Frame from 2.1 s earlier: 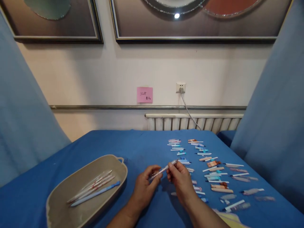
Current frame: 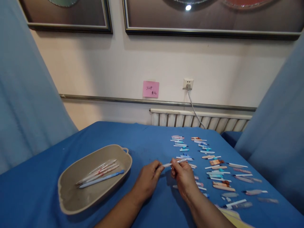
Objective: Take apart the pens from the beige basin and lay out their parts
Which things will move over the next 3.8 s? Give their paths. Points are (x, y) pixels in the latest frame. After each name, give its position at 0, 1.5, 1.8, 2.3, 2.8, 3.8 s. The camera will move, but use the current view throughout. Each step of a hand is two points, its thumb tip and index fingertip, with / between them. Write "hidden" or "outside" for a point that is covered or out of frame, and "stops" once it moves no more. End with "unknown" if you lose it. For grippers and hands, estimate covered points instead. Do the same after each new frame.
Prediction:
pale lavender pen: (171, 164) (170, 166) (170, 166) (171, 166) (173, 165) (177, 161)
left hand: (164, 166)/(163, 173) (167, 172)/(164, 171) (167, 173)/(165, 167) (166, 169)/(163, 175) (164, 166)/(164, 177) (163, 165)/(164, 174)

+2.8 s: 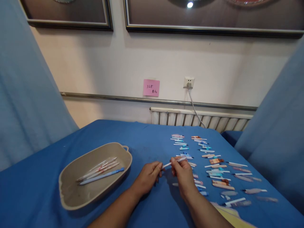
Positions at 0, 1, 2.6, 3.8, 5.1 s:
left hand: (164, 164)/(164, 175) (163, 163)/(164, 172) (164, 165)/(160, 170) (160, 159)/(159, 167) (222, 152)/(220, 155)
right hand: (171, 157)/(172, 163) (175, 156)/(175, 161) (161, 169)/(163, 173) (171, 158)/(172, 164) (221, 140)/(207, 146)

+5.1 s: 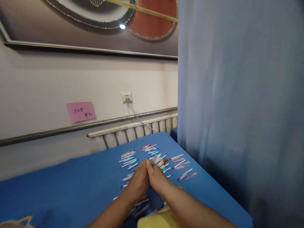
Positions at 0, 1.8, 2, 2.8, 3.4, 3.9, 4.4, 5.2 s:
blue pen: outside outside outside outside outside outside (103, 205) (122, 201)
left hand: (152, 169)/(154, 171) (175, 152)/(173, 149) (176, 150)/(175, 147) unknown
right hand: (149, 158)/(145, 166) (195, 146)/(192, 146) (196, 146)/(193, 146) (186, 166)/(185, 164) outside outside (121, 198)/(109, 202) (123, 194)/(124, 198)

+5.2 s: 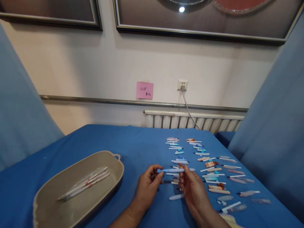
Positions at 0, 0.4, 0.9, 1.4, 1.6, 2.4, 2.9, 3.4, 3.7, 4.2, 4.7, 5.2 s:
blue pen: (175, 170) (173, 174) (173, 176) (172, 171) (167, 173) (180, 176) (178, 178) (183, 175) (186, 173) (189, 171) (190, 170) (175, 184)
pale blue pen grip section: hidden hidden hidden hidden hidden hidden hidden hidden (162, 184) (161, 184) (157, 174) (156, 191)
white pen refill: hidden hidden hidden hidden hidden hidden hidden hidden (170, 178) (174, 177) (172, 178) (160, 183)
left hand: (165, 173)/(164, 170) (166, 176)/(167, 179) (170, 181)/(168, 180) (164, 172)/(159, 164) (171, 178)/(170, 173) (171, 178)/(170, 192) (168, 176)/(169, 188) (175, 185)/(171, 185) (172, 183)/(168, 187) (170, 183)/(167, 187) (165, 176)/(161, 182) (166, 176)/(166, 183)
right hand: (185, 166)/(182, 170) (182, 168)/(179, 171) (180, 170)/(177, 171) (182, 168)/(180, 168) (178, 173)/(176, 172) (175, 175)/(175, 180) (176, 175)/(175, 179) (176, 174)/(176, 180) (180, 171)/(178, 172) (182, 169)/(181, 173) (183, 169)/(182, 174) (167, 186)/(164, 191)

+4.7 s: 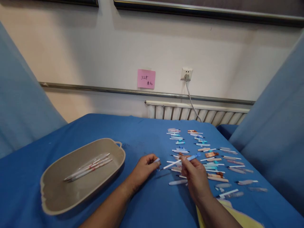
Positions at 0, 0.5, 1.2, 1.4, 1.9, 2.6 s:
blue pen: (190, 158) (173, 171) (171, 171) (179, 164) stops
pale blue pen grip section: (156, 161) (155, 176) (159, 177) (155, 168) (155, 173) (161, 163)
white pen refill: (171, 165) (159, 169) (163, 167) (171, 160) stops
left hand: (164, 163)/(161, 168) (165, 163)/(165, 169) (168, 163)/(170, 168) (163, 171)/(162, 168) (153, 171)/(158, 171) (161, 159)/(163, 158)
right hand: (183, 156)/(181, 162) (166, 171)/(163, 176) (163, 177)/(162, 182) (169, 167)/(169, 174) (172, 164)/(171, 170) (171, 165)/(170, 171)

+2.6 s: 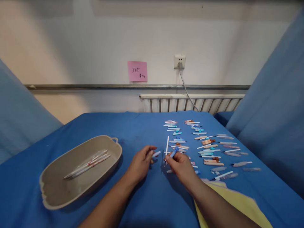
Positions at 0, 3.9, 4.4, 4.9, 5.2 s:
blue pen: (174, 153) (216, 133) stops
white pen with red pattern: hidden (85, 170) (95, 164) (92, 145) (155, 153)
left hand: (155, 151)/(158, 150) (82, 176)/(85, 177) (97, 169)/(97, 170) (99, 148)/(94, 154) (157, 143)/(154, 149)
right hand: (165, 156)/(165, 161) (142, 179)/(142, 176) (146, 182)/(145, 182) (147, 175)/(146, 177) (174, 146)/(165, 151)

